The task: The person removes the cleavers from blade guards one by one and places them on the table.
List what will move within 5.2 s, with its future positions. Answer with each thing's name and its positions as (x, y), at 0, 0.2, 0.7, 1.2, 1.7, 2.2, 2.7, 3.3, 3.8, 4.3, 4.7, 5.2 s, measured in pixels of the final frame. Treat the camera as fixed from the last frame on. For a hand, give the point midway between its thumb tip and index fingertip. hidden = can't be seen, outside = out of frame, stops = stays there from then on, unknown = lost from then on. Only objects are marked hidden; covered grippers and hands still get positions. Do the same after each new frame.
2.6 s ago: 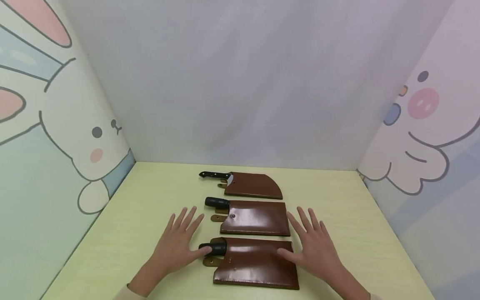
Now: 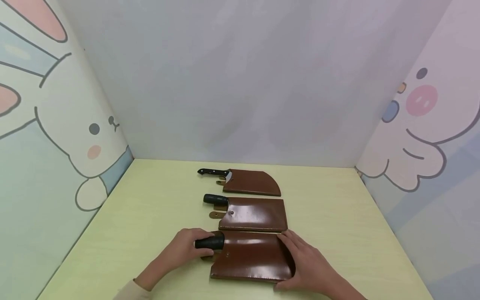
black cleaver: (213, 242) (213, 239) (213, 235) (217, 236) (216, 240) (211, 239) (207, 244) (203, 246) (198, 247) (192, 251) (193, 255) (194, 256)
rectangular brown leather blade guard: (253, 257) (252, 253) (252, 251) (257, 251) (262, 249) (268, 247) (273, 250) (280, 252) (290, 253) (297, 258) (298, 265) (296, 266)
left hand: (214, 249) (213, 246) (207, 242) (201, 237) (194, 235) (185, 234) (178, 236) (170, 238) (163, 239) (157, 243) (159, 247) (161, 249)
right hand: (277, 263) (277, 261) (280, 259) (285, 259) (289, 257) (295, 257) (299, 260) (306, 261) (315, 261) (322, 266) (324, 270) (320, 271)

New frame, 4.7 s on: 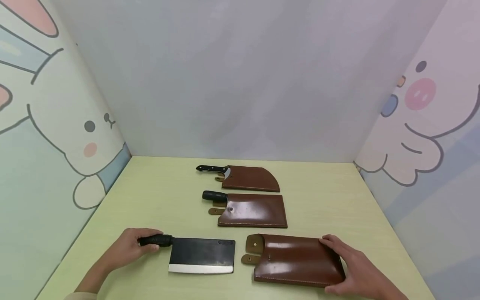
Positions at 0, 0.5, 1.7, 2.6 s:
left hand: (159, 244) (161, 247) (185, 211) (215, 196)
right hand: (323, 265) (319, 266) (302, 229) (274, 209)

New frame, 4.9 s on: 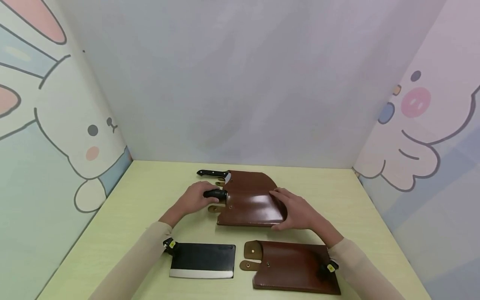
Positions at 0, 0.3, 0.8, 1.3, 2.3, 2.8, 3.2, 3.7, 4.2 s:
rectangular brown leather blade guard: (252, 208) (252, 204) (250, 202) (252, 203) (255, 205) (256, 206) (256, 207) (259, 207) (262, 207)
left hand: (218, 197) (217, 193) (215, 190) (214, 193) (212, 195) (209, 196) (208, 196) (202, 196) (199, 197)
right hand: (272, 212) (272, 209) (272, 207) (273, 208) (276, 209) (277, 210) (277, 211) (280, 212) (283, 213)

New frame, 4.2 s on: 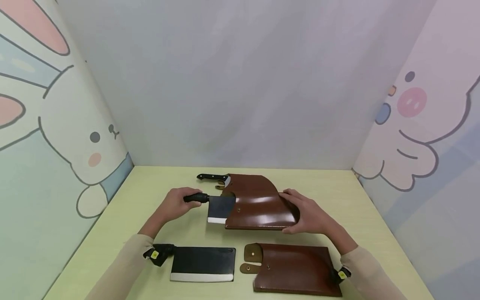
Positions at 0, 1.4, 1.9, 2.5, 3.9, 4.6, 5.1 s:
black cleaver: (217, 206) (211, 208) (209, 207) (204, 209) (201, 217) stops
rectangular brown leather blade guard: (262, 210) (270, 212) (277, 213) (286, 213) (286, 221) (286, 222) (282, 223)
left hand: (199, 200) (189, 202) (181, 202) (174, 204) (174, 212) (175, 213) (179, 203)
right hand: (282, 215) (290, 217) (297, 218) (308, 218) (305, 225) (305, 227) (306, 219)

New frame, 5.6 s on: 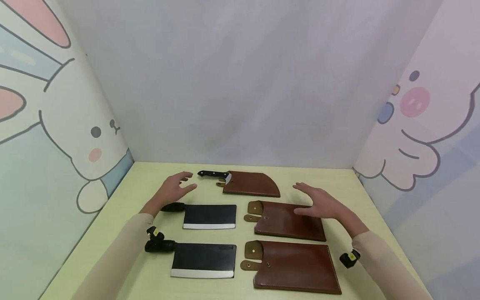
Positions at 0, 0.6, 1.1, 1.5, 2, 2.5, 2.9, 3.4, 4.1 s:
left hand: (193, 182) (204, 173) (207, 175) stops
right hand: (295, 200) (276, 186) (269, 186) (264, 186) (265, 188) (265, 189) (267, 187) (270, 187) (274, 190)

